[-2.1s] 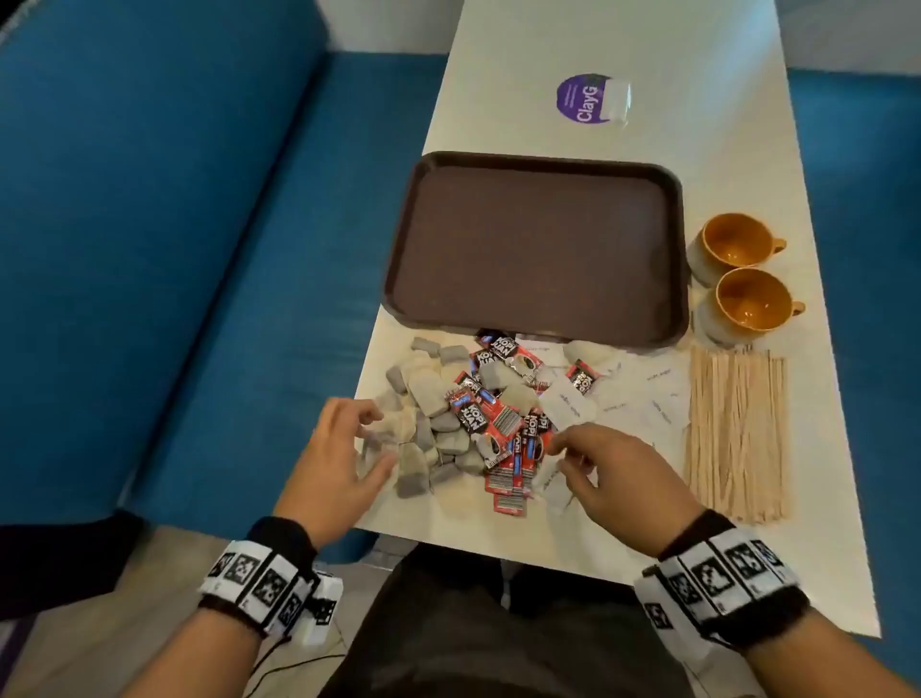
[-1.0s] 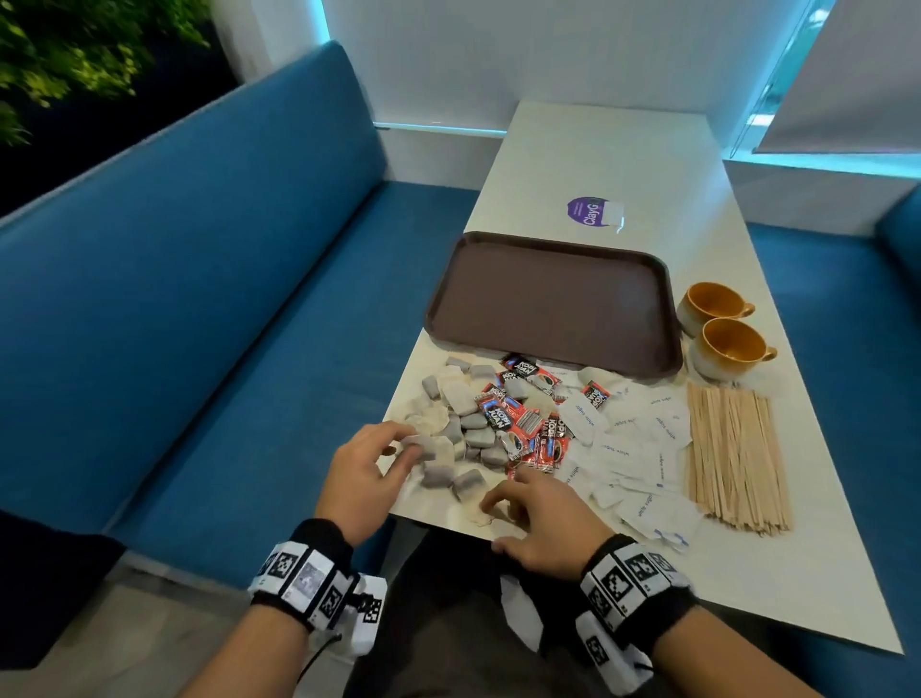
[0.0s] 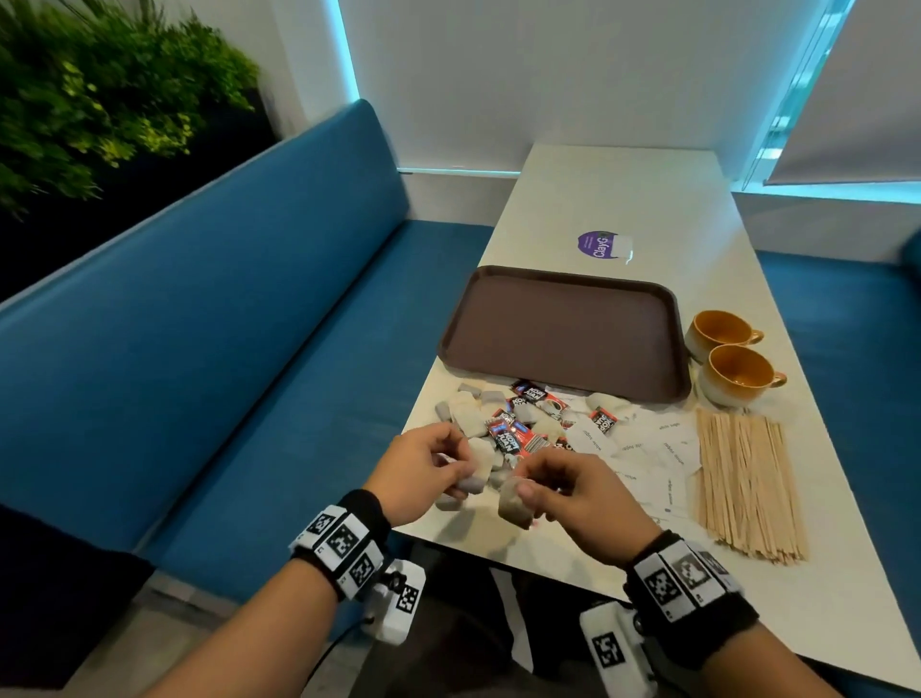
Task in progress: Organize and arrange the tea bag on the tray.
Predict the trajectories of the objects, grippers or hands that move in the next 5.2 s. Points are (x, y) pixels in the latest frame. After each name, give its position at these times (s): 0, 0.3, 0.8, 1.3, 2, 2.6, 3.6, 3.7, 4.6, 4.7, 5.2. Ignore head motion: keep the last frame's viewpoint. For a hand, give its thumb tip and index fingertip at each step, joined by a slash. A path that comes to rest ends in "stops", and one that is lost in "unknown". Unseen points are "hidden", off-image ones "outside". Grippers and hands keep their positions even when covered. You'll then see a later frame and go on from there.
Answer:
bunch of grey tea bags: (476, 463) (516, 472) (517, 459) (518, 463) (503, 493) (493, 490) (378, 461) (375, 462) (413, 478) (412, 479) (407, 465)
left hand: (466, 468)/(461, 465) (502, 454)/(515, 458) (511, 467)/(496, 447) (433, 465)/(430, 455) (458, 463)/(449, 467) (477, 459)/(482, 462) (396, 479)/(400, 456) (394, 475)/(397, 456) (396, 433)/(445, 457) (412, 439)/(442, 457) (416, 453)/(425, 460)
right hand: (522, 488)/(516, 486) (528, 457)/(521, 451) (525, 461)/(530, 444) (529, 468)/(533, 468) (517, 490)/(508, 488) (500, 487)/(492, 473) (436, 450)/(435, 439) (420, 454)/(429, 435) (422, 464)/(422, 465) (420, 457)/(420, 457) (468, 413)/(478, 404)

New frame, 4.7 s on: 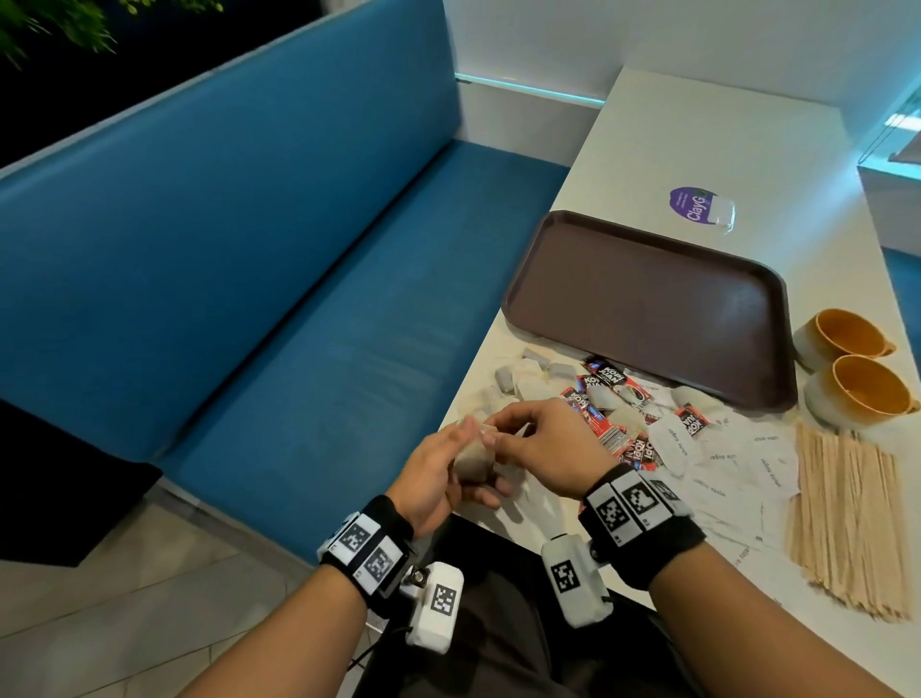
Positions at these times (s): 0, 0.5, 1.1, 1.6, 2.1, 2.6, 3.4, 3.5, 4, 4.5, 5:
bunch of grey tea bags: (473, 458) (466, 439) (465, 436) (463, 433) (466, 434) (468, 444) (472, 446) (467, 447) (455, 440) (456, 439) (466, 441)
grey tea bag: hidden hidden (520, 380) (520, 380) (531, 391) (525, 403) hidden hidden hidden hidden hidden
grey tea bag: hidden hidden hidden hidden hidden hidden hidden hidden hidden (524, 401) (592, 356)
left hand: (480, 414)/(507, 436) (479, 428)/(486, 435) (482, 443)/(484, 429) (482, 443)/(483, 428) (486, 441)/(485, 430) (473, 415)/(491, 427) (494, 453)/(501, 435) (488, 452)/(498, 435) (477, 428)/(484, 428) (485, 421)/(482, 423) (480, 414)/(488, 423)
right hand: (486, 435)/(485, 435) (539, 388)/(548, 378) (556, 374)/(560, 377) (529, 380)/(522, 354) (525, 390)/(536, 389) (534, 404)/(547, 398) (493, 440)/(494, 431) (493, 431)/(504, 435) (519, 415)/(504, 396) (534, 399)/(542, 400) (606, 347)/(612, 348)

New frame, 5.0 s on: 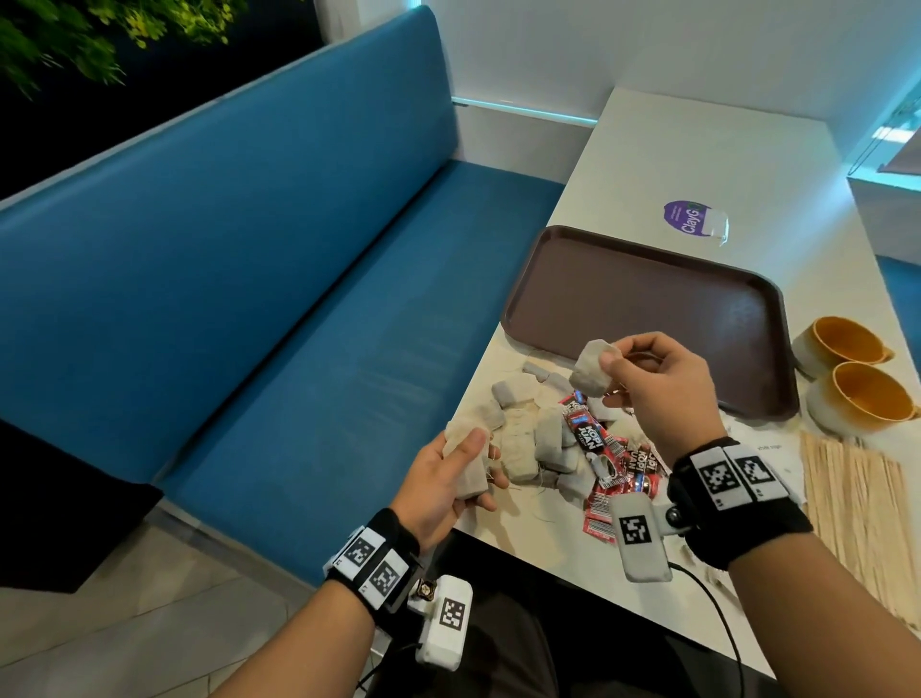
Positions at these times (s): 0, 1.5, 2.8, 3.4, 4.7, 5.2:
bunch of grey tea bags: (468, 455) (448, 444) (466, 449) stops
left hand: (481, 427)/(490, 436) (474, 434)/(471, 427) (483, 438)/(493, 437) (483, 438)/(481, 435) (478, 434)/(479, 427) (479, 436)/(480, 427)
right hand: (605, 357)/(611, 358) (527, 407)/(527, 407) (540, 434)/(554, 414) (557, 407)/(566, 404) (527, 459)/(509, 431) (517, 464)/(514, 446)

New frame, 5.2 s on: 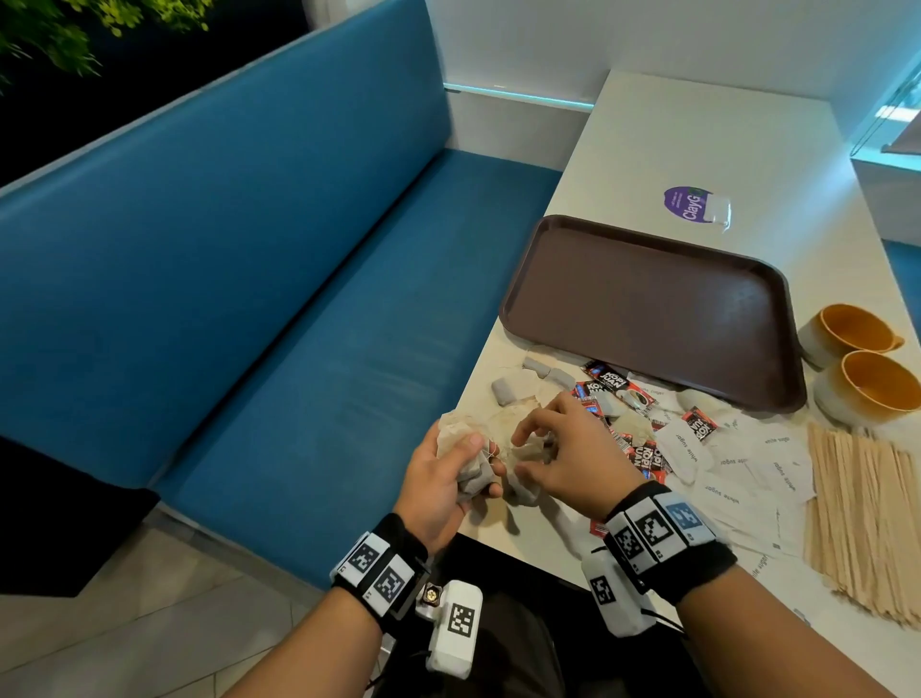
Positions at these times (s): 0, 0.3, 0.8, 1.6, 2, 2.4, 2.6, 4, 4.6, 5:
bunch of grey tea bags: (465, 453) (464, 454) (465, 453) (469, 449) (491, 456) (488, 449) (458, 451) (468, 450) stops
grey tea bag: (525, 461) (527, 464) (531, 455) (537, 446) (498, 443) hidden hidden hidden hidden hidden
left hand: (479, 436)/(480, 427) (478, 437)/(478, 428) (480, 436)/(480, 427) (488, 431)/(487, 427) (469, 397)/(524, 420) (515, 446)/(514, 432) (480, 437)/(482, 437) (487, 436)/(493, 440) stops
right hand: (519, 465)/(515, 446) (521, 464)/(518, 454) (520, 471)/(519, 455) (548, 444)/(540, 438) (511, 439)/(510, 428) (525, 412)/(521, 412) (557, 396)/(555, 403) (531, 397)/(544, 393) (518, 395)/(532, 372) (537, 384)/(554, 385)

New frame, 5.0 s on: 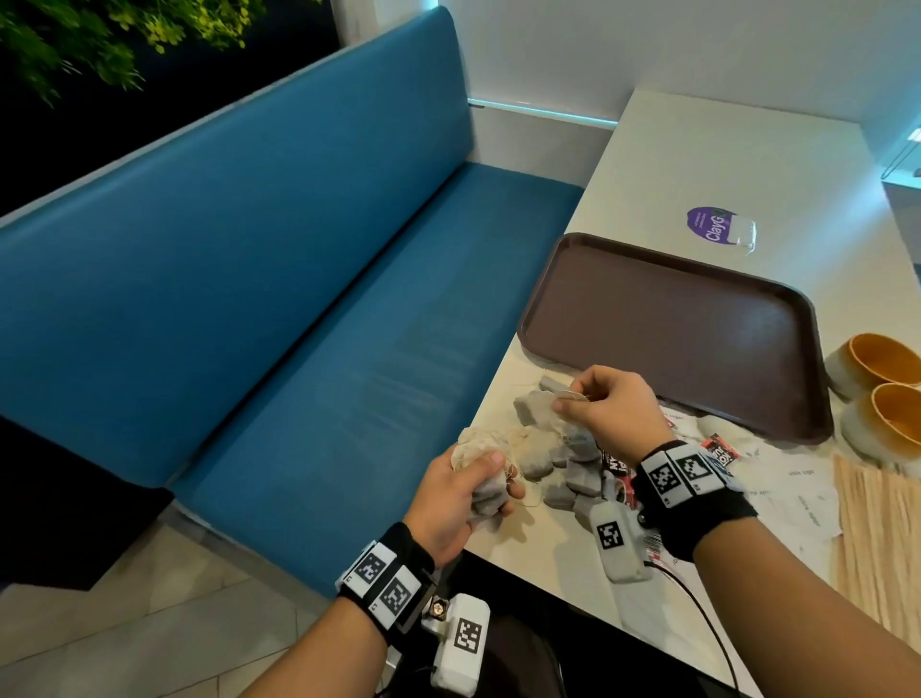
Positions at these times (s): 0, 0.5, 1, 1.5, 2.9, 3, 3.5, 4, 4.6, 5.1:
bunch of grey tea bags: (482, 469) (481, 471) (485, 476) (485, 475) (491, 487) (491, 486) (495, 480) (491, 475) (504, 483) (502, 485)
grey tea bag: (544, 409) (553, 419) (485, 454) hidden hidden hidden hidden hidden hidden hidden
left hand: (502, 454)/(507, 462) (493, 450)/(502, 463) (500, 444)/(514, 440) (514, 468)/(516, 462) (478, 431)/(522, 443) (490, 441)/(514, 448) (496, 454)/(514, 448) (515, 473)/(517, 468) (525, 469)/(530, 474) (523, 465)/(532, 475)
right hand: (554, 404)/(572, 406) (544, 406)/(552, 412) (489, 450)/(495, 445) (531, 407)/(545, 387) (507, 457)/(497, 454) (513, 453)/(507, 453) (513, 446)/(508, 442) (520, 434)/(525, 432) (559, 448)/(569, 412) (580, 423)/(591, 400)

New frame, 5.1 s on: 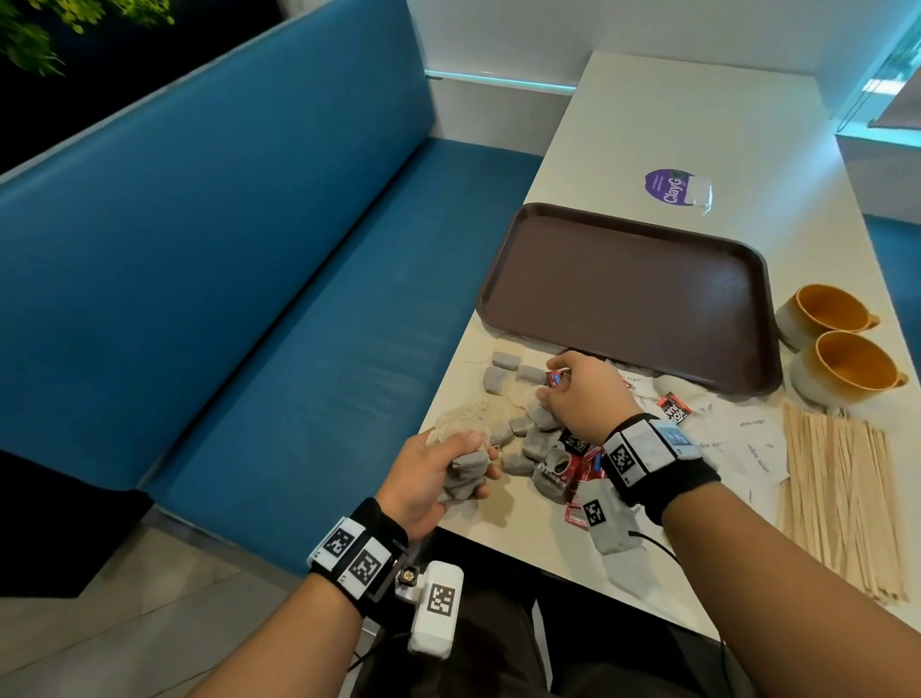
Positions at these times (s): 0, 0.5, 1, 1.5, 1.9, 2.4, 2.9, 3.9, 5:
grey tea bag: hidden hidden hidden (495, 421) (528, 368) (473, 432) hidden hidden hidden
left hand: (480, 437)/(491, 446) (475, 438)/(487, 448) (462, 437)/(476, 448) (463, 436)/(478, 446) (469, 429)/(484, 430) (460, 421)/(482, 432) (482, 433)/(488, 431) (478, 438)/(483, 443) (483, 446)/(489, 442)
right hand: (539, 391)/(549, 368) (545, 365)/(554, 368) (483, 431)/(483, 393) (489, 419)/(494, 410) (524, 359)/(531, 354) (464, 414)/(475, 414) (450, 420)/(470, 426) (532, 445)/(520, 443) (509, 381)/(517, 381)

